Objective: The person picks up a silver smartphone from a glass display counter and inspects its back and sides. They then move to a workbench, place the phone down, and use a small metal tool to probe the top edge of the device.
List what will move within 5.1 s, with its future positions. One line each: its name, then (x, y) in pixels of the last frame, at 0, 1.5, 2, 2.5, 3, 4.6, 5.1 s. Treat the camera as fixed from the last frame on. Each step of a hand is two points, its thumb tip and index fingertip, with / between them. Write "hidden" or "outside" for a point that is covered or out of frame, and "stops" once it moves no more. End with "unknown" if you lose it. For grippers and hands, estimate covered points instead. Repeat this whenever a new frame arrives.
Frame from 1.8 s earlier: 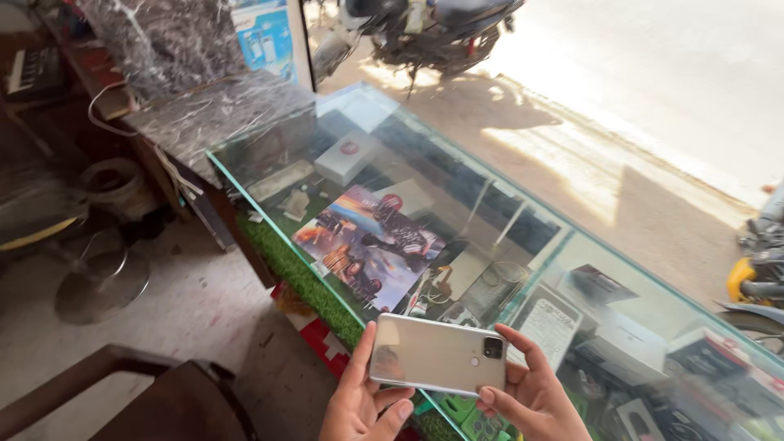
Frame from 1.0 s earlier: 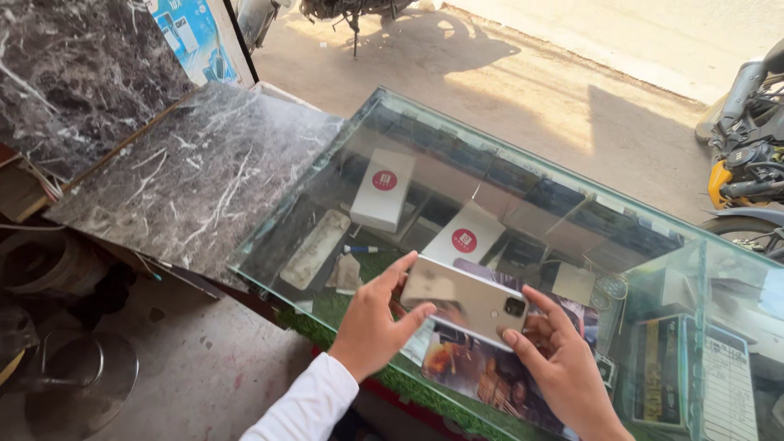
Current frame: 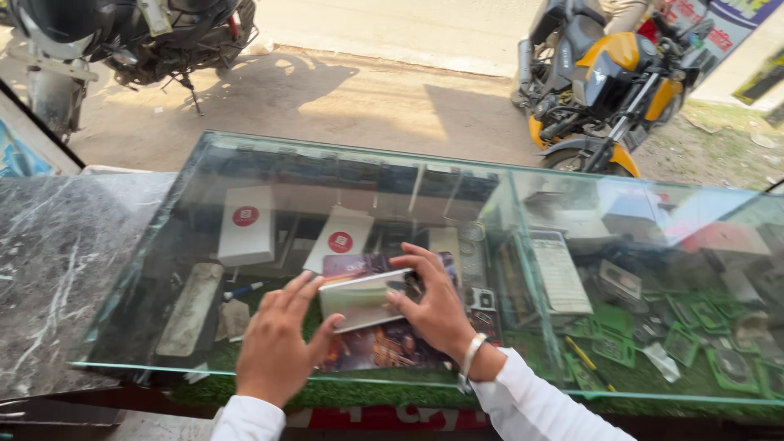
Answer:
silver smartphone: (370, 299) hidden hidden hidden hidden (337, 277) (337, 277)
left hand: (337, 319)/(312, 280) outside outside outside outside unknown
right hand: (391, 297)/(396, 263) outside outside outside outside unknown

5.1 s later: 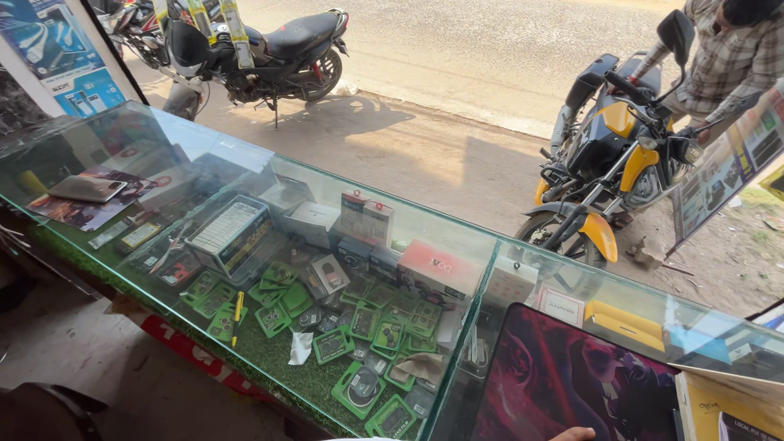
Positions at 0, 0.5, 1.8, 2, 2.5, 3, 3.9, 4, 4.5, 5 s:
silver smartphone: (86, 189) (86, 189) (86, 189) (86, 189) (86, 189) (89, 190) (91, 185) (84, 177) outside outside
left hand: outside (497, 393)/(515, 365) (222, 281)/(219, 262) (210, 292)/(205, 271) (98, 299)/(100, 285) (17, 276)/(23, 255) (59, 186)/(78, 167) (53, 176)/(72, 159) outside outside

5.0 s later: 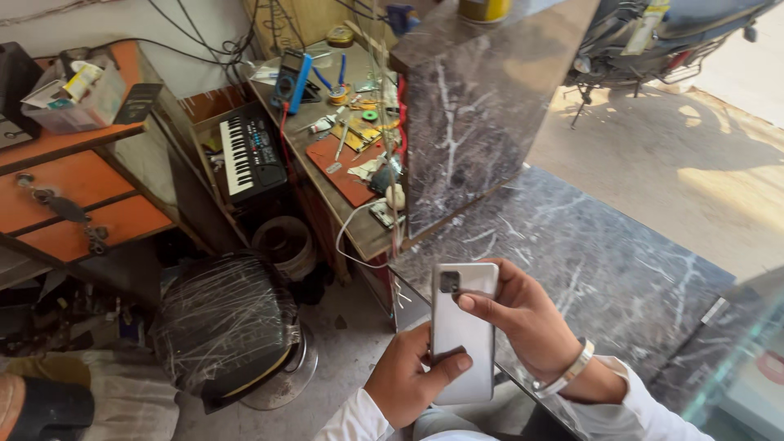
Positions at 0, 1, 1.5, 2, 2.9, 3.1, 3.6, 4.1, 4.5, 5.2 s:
silver smartphone: (464, 331) (342, 179) (342, 192) (319, 182) (351, 175) (346, 173) (333, 154) (328, 160) (327, 152) (307, 151)
metal tweezers: hidden (342, 127) (342, 127) (343, 136) (376, 139) (386, 160) (380, 150) (392, 166) (389, 146) (372, 133)
clear plastic syringe: hidden (378, 138) (378, 138) (378, 138) (378, 138) (378, 138) (378, 138) (378, 138) (378, 138) (341, 151)
crumpled white tissue: hidden (372, 180) (374, 183) (373, 178) (370, 168) (370, 168) (365, 172) (393, 175) (416, 177) (416, 177)
left hand: (470, 360)/(466, 342) (349, 192)/(350, 196) (347, 207)/(352, 209) (325, 198)/(331, 200) (362, 192)/(363, 197) (355, 191)/(356, 197) (333, 170)/(336, 174) (330, 175)/(331, 180) (330, 168)/(333, 172) (311, 167)/(314, 170)
right hand: (466, 298)/(464, 273) (361, 216)/(373, 194) (367, 190)/(367, 183) (344, 169)/(353, 168) (384, 167)/(393, 165) (388, 191)/(394, 188) (371, 189)/(384, 187) (402, 186)/(408, 190) (385, 175)/(407, 173) (355, 157)/(360, 165)

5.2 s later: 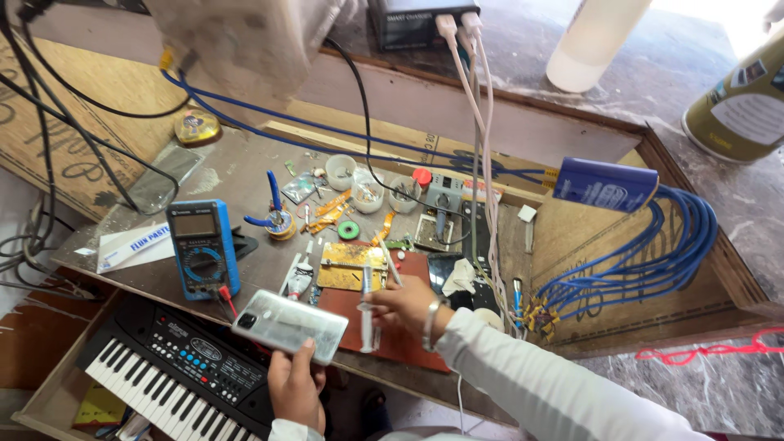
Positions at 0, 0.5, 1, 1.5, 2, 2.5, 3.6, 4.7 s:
silver smartphone: (290, 327) (238, 360) (347, 317) (392, 323) (404, 315) (407, 322) stops
metal tweezers: (391, 262) (324, 244) (436, 302) (470, 335) (472, 340) (463, 344) (387, 351) (385, 351)
clear plastic syringe: (366, 309) (301, 272) (312, 280) stops
left hand: (308, 342)/(308, 339) (270, 370)/(267, 362) (376, 332)/(370, 340) (417, 336)/(411, 342) (415, 332)/(421, 337) (407, 362)/(410, 343) outside outside
right hand: (366, 295)/(375, 298) (297, 272)/(304, 268) (423, 334)/(418, 335) (460, 366)/(451, 364) (462, 373)/(453, 372) (453, 375)/(447, 379) (427, 369)/(409, 350) (426, 366)/(410, 346)

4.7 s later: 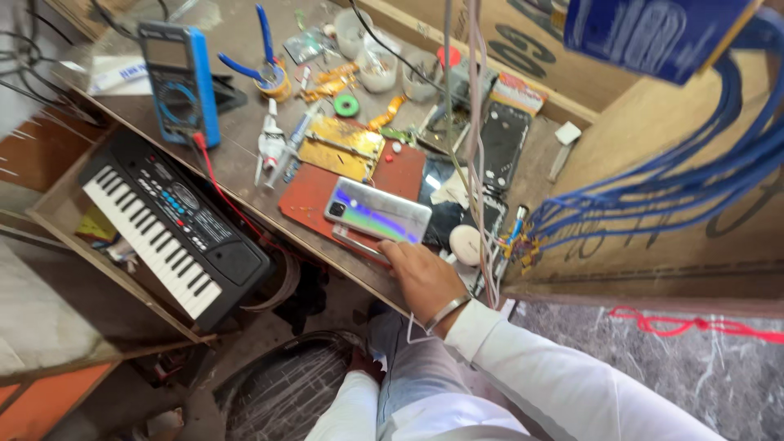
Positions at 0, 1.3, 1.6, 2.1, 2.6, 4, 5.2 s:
metal tweezers: (363, 247) (382, 245) (385, 239) (378, 238) (381, 238) (395, 250) (457, 270)
black toy piano keyboard: (174, 230) (174, 230) (174, 230) (174, 230) (174, 230) (161, 228) (145, 228)
wooden drawer: (116, 251) (116, 251) (116, 251) (116, 251) (116, 251) (100, 255) (26, 198)
left hand: (402, 368)/(392, 354) (292, 392)/(303, 384) (303, 382)/(310, 377) (278, 405)/(276, 405) (246, 338)/(239, 294) (272, 294)/(287, 250) (307, 219)/(314, 199)
right hand: (395, 271)/(382, 246) (417, 270)/(412, 256) (413, 257)/(411, 246) (408, 259)/(406, 248) (410, 261)/(410, 248) (413, 262)/(416, 252) (435, 281)/(442, 267)

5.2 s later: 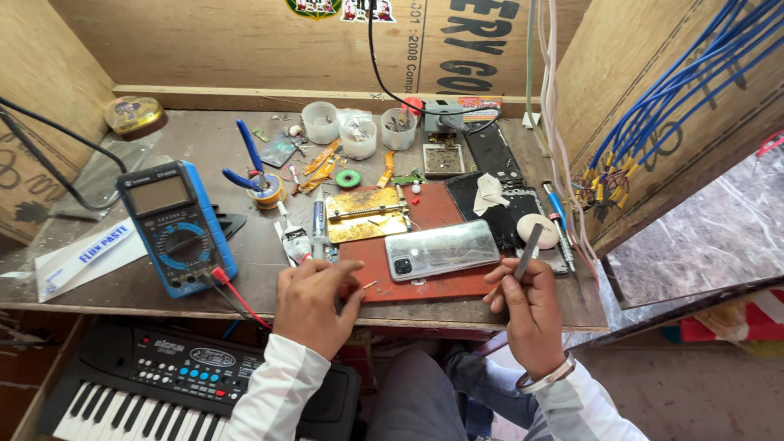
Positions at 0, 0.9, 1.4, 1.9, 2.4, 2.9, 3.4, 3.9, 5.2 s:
silver smartphone: (442, 250) (442, 250) (445, 247) (439, 235) (365, 249) (377, 253) (376, 253) (378, 251) (425, 269)
metal tweezers: (527, 254) (506, 254) (509, 251) (515, 249) (495, 225) (441, 227) (437, 212) (437, 212) hidden
small thin pin: (368, 285) (368, 206) hidden hidden hidden hidden hidden hidden hidden
razor blade: (419, 282) (419, 282) (419, 282) (419, 282) (419, 282) (419, 282) (419, 269) (431, 267) hidden
left hand: (356, 293)/(357, 266) (371, 219)/(372, 196) (443, 275)/(447, 207) (433, 250)/(435, 189) (361, 239)/(358, 212) (377, 240)/(370, 217) (369, 239)/(364, 220) (374, 241)/(364, 216) (371, 218)/(440, 218)
right hand: (509, 281)/(506, 265) (498, 283)/(494, 265) (499, 280)/(495, 262) (502, 279)/(498, 261) (490, 249)/(489, 236) (441, 251)/(447, 232) (420, 279)/(419, 253) (429, 275)/(437, 245) (451, 220)/(452, 216)

